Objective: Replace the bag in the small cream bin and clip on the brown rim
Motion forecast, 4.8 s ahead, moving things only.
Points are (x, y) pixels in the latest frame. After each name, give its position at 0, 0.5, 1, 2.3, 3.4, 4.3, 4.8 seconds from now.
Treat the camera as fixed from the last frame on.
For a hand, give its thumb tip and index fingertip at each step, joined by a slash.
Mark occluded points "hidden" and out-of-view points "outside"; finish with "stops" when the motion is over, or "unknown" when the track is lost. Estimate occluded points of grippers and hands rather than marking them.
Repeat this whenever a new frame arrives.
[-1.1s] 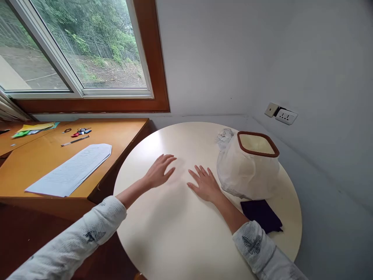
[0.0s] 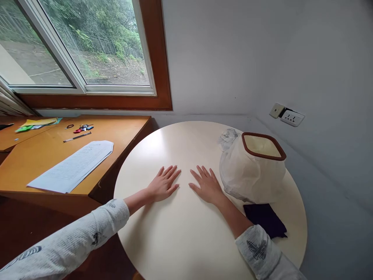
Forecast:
small cream bin: (259, 162) (259, 162) (259, 162) (260, 155) (201, 160) (191, 153) (189, 155)
brown bin rim: (263, 146) (263, 146) (263, 146) (264, 146) (203, 148) (191, 140) (188, 142)
translucent white bin liner: (251, 174) (251, 174) (251, 174) (242, 174) (204, 188) (197, 175) (196, 180)

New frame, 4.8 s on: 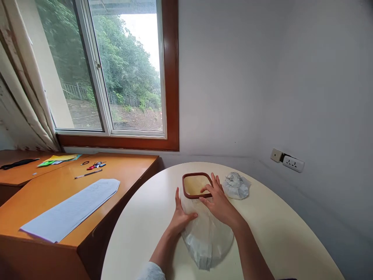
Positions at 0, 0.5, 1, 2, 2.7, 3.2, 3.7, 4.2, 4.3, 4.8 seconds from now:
small cream bin: (198, 198) (198, 199) (201, 201) (201, 202) (206, 206) stops
brown bin rim: (198, 185) (198, 188) (200, 187) (201, 184) (230, 162) (281, 207) (270, 225) (271, 230) stops
translucent white bin liner: (205, 231) (208, 233) (210, 237) (209, 236) (211, 231) (212, 232) (211, 232) (209, 229) (209, 230) (205, 227)
left hand: (197, 212)/(178, 187) (200, 216)/(186, 190) (202, 218)/(188, 192) (203, 220)/(191, 193) (203, 219)/(185, 188) (199, 214)/(182, 188) (197, 215)/(181, 188) (193, 214)/(192, 194) (192, 213)/(192, 195) (179, 203)/(183, 195)
right hand: (202, 197)/(203, 197) (201, 202)/(200, 201) (205, 198)/(203, 198) (203, 201)/(203, 203) (227, 183)/(225, 184) (276, 218)/(274, 219) (267, 236)/(264, 236) (252, 223)/(245, 216) (245, 224)/(238, 213) (236, 232)/(233, 234)

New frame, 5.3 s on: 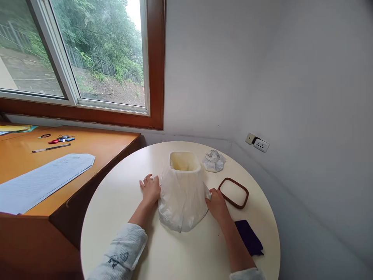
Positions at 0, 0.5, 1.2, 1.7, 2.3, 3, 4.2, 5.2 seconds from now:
translucent white bin liner: (183, 198) (183, 199) (184, 192) (186, 172) (185, 161) (183, 151) (194, 143) (172, 150)
left hand: (161, 182)/(161, 177) (162, 179)/(164, 178) (163, 174)/(165, 178) (154, 163)/(158, 151) (148, 150)/(156, 134) (132, 145)/(141, 134) (149, 116)/(157, 117) unknown
right hand: (209, 198)/(209, 193) (209, 198)/(206, 192) (210, 185)/(204, 184) (219, 168)/(218, 161) unknown

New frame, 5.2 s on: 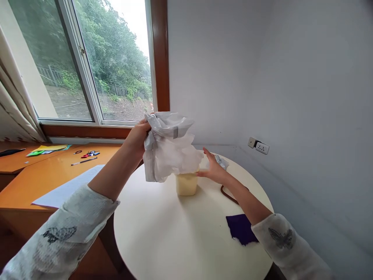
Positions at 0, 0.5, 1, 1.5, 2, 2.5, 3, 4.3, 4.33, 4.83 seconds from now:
translucent white bin liner: (177, 154) (172, 157) (183, 199) (177, 218) (176, 219) (178, 213) (176, 211) (183, 217) (183, 217) (188, 215)
right hand: (196, 173)/(202, 148) (221, 162)/(220, 158) (233, 182)/(233, 180) (228, 189)/(231, 185) (226, 213)/(217, 208) (218, 204)/(215, 199) (225, 219)/(225, 215) (219, 206)/(224, 213) (219, 206)/(225, 213) (222, 209)/(222, 210)

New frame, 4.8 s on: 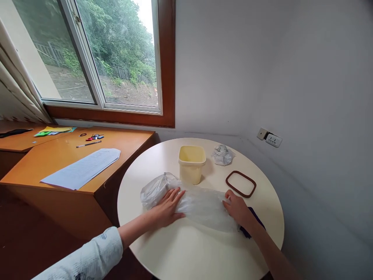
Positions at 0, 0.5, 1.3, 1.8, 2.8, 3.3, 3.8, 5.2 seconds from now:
translucent white bin liner: (191, 205) (187, 203) (149, 178) (140, 161) (154, 170) stops
left hand: (184, 215)/(185, 191) (184, 220)/(191, 191) (139, 176)/(152, 170) (142, 158)/(134, 146) unknown
right hand: (226, 201)/(227, 201) (195, 216)/(195, 193) (207, 200)/(201, 194) (206, 201)/(201, 196) (209, 197)/(205, 186) (199, 185)/(204, 168) (202, 185)/(203, 171) (216, 150)/(216, 147)

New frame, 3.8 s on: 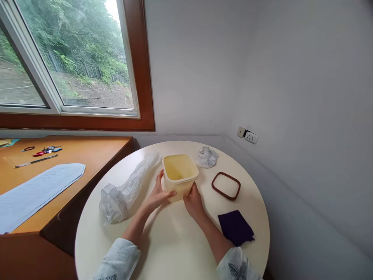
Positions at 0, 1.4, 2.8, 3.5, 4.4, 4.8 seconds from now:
small cream bin: (180, 176) hidden (157, 154) stops
crumpled white plastic bag: (206, 157) (204, 158) (178, 178) (172, 184) (172, 189) (181, 186)
right hand: (187, 197)/(187, 181) (200, 154)/(200, 151) (196, 165)/(188, 160) (186, 161)/(187, 165) (178, 180)/(178, 183) (189, 178)/(194, 182)

